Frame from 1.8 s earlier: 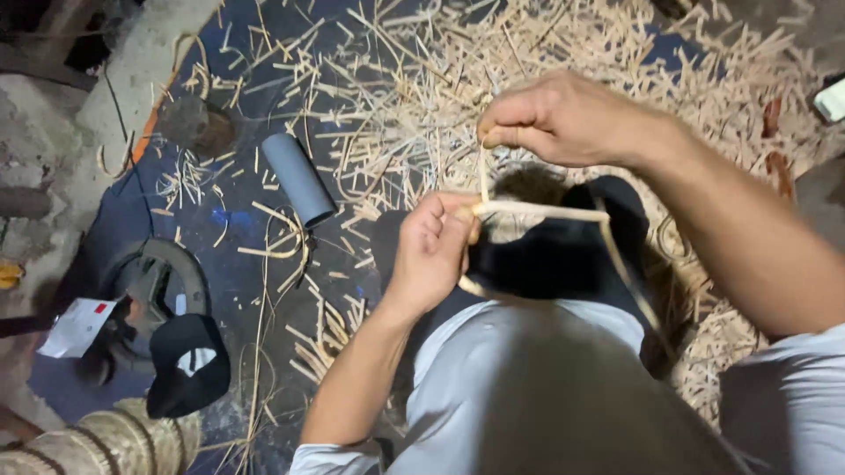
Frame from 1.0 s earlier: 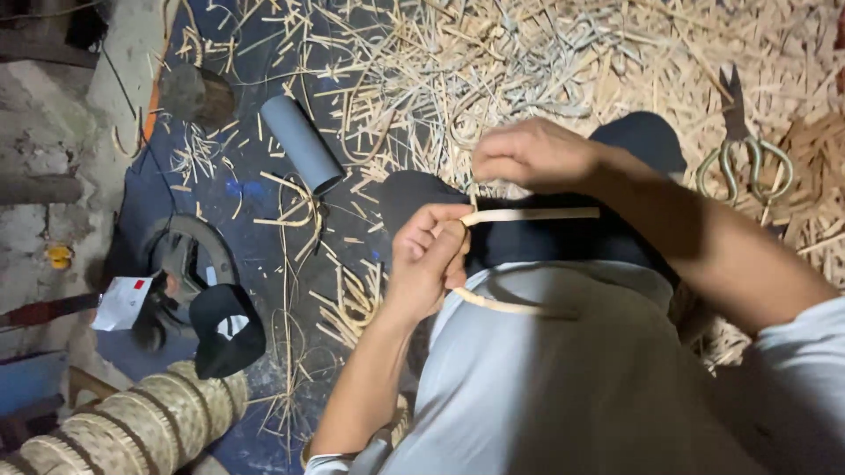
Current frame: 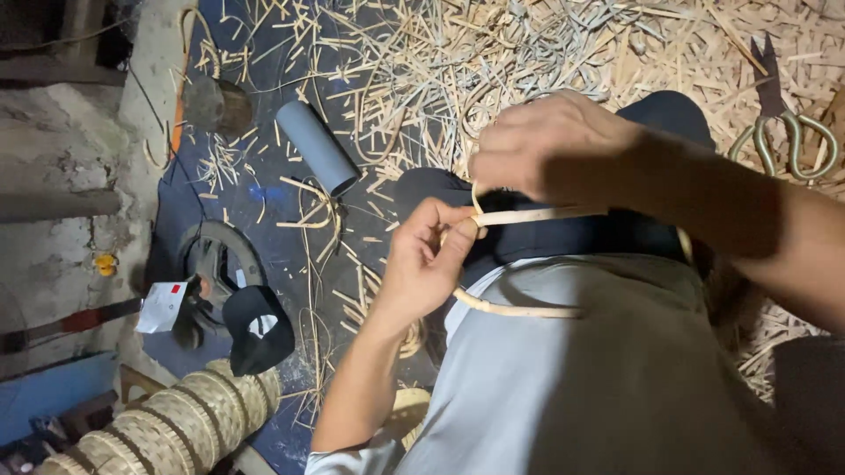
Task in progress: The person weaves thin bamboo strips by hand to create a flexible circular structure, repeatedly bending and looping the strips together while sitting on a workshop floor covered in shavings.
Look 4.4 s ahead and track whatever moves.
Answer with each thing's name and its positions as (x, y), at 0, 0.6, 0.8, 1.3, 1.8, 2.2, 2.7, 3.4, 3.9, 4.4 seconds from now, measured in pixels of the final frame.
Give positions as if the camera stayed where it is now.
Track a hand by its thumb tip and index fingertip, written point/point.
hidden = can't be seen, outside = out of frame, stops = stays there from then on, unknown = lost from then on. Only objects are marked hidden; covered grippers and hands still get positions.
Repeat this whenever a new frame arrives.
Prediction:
U-shaped bamboo rod: (491, 219) (486, 212) (485, 207) (488, 221) (488, 203) (466, 194) (501, 216) (495, 216) (481, 204) (401, 157)
long thin bamboo strip: (475, 195) (491, 228) (504, 229) (489, 197) (496, 223) (489, 212) (496, 198) (510, 242) (500, 214) (472, 185)
left hand: (471, 226)/(474, 222) (464, 220)/(474, 204) (462, 217)/(473, 203) (472, 224)/(483, 215) (469, 210)/(480, 191) (446, 202)/(458, 187) (490, 221)/(487, 220) (490, 247)/(492, 220) (473, 207)/(476, 189) (387, 196)/(387, 161)
right hand: (514, 190)/(503, 173) (506, 250)/(505, 251) (524, 250)/(506, 251) (506, 187)/(497, 183) (519, 243)/(507, 247) (503, 219)/(503, 236) (520, 179)/(518, 173) (522, 254)/(497, 237) (525, 228)/(512, 215) (553, 205)/(549, 209)

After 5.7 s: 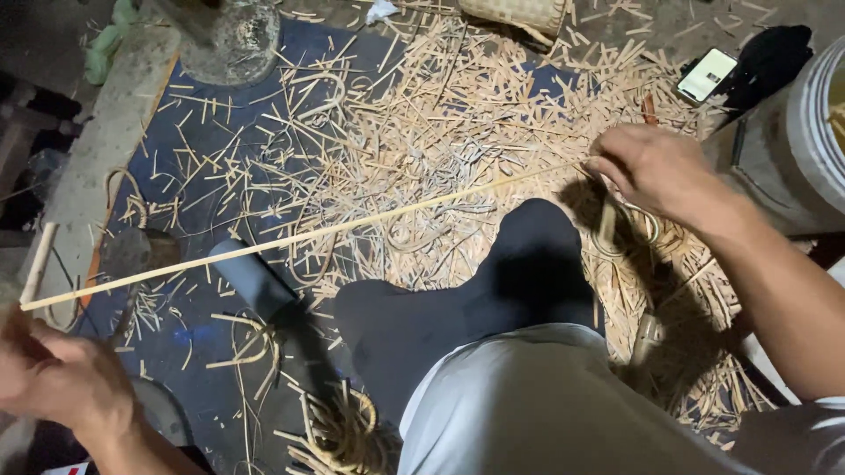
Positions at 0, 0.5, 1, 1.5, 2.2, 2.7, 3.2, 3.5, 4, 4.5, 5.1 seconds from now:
U-shaped bamboo rod: (36, 270) (32, 285) (383, 333) (473, 293) (483, 295) (465, 349) (458, 307) (456, 228) (377, 237) (364, 237) (356, 209)
long thin bamboo strip: (310, 235) (367, 242) (414, 261) (517, 207) (509, 233) (498, 242) (447, 221) (446, 176) (419, 242) (443, 285) (443, 221)
left hand: (30, 337)/(39, 320) (33, 331)/(40, 330) (360, 296)/(366, 293) (462, 293)/(468, 293) (466, 296)/(470, 294) (466, 309)/(472, 297) (438, 257)/(442, 256) (437, 239)/(439, 233) (330, 193)/(332, 192) (316, 202)/(316, 197) (351, 231)/(345, 219)
right hand: (591, 167)/(598, 159) (685, 189)/(701, 185) (623, 209)/(618, 200) (509, 214)/(513, 223) (502, 240)/(516, 242) (489, 273)/(492, 281) (478, 275)/(486, 270) (458, 271)/(464, 267) (556, 339)/(549, 327) (617, 313)/(626, 300) (477, 201)/(466, 180)

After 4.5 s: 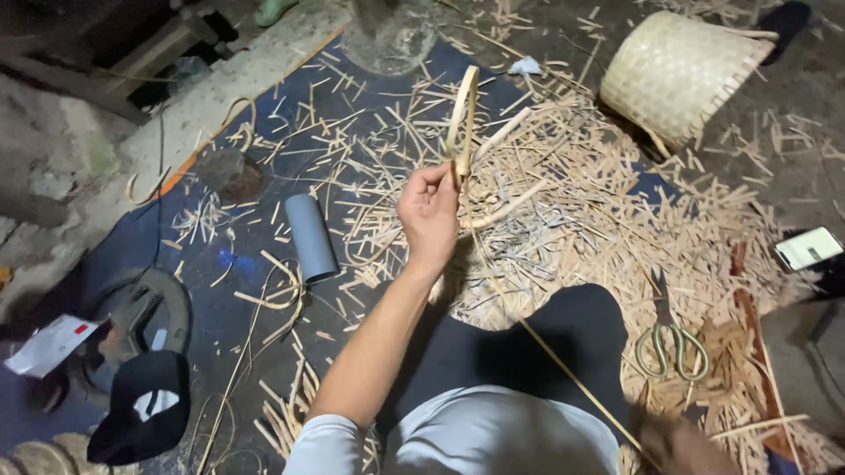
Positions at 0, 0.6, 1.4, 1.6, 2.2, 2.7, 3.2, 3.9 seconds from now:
U-shaped bamboo rod: (475, 224) (498, 192) (498, 235) (515, 258) (521, 252) (509, 244) (495, 240) (511, 253)
long thin bamboo strip: (508, 306) (576, 233) (560, 261) (578, 207) (556, 207) (561, 206) (555, 212) (545, 223)
left hand: (453, 176)/(454, 172) (484, 208)/(483, 196) (486, 241)/(486, 229) (501, 259)/(501, 250) (503, 258)/(506, 248) (495, 251)/(496, 242) (483, 246)/(483, 238) (494, 257)/(497, 246)
right hand: (656, 418)/(667, 412) (624, 225)/(618, 205) (598, 213)/(572, 217) (602, 190)/(582, 200) (571, 177)/(549, 190) (587, 188)/(581, 169) (586, 207)/(597, 180) (563, 212)/(548, 205)

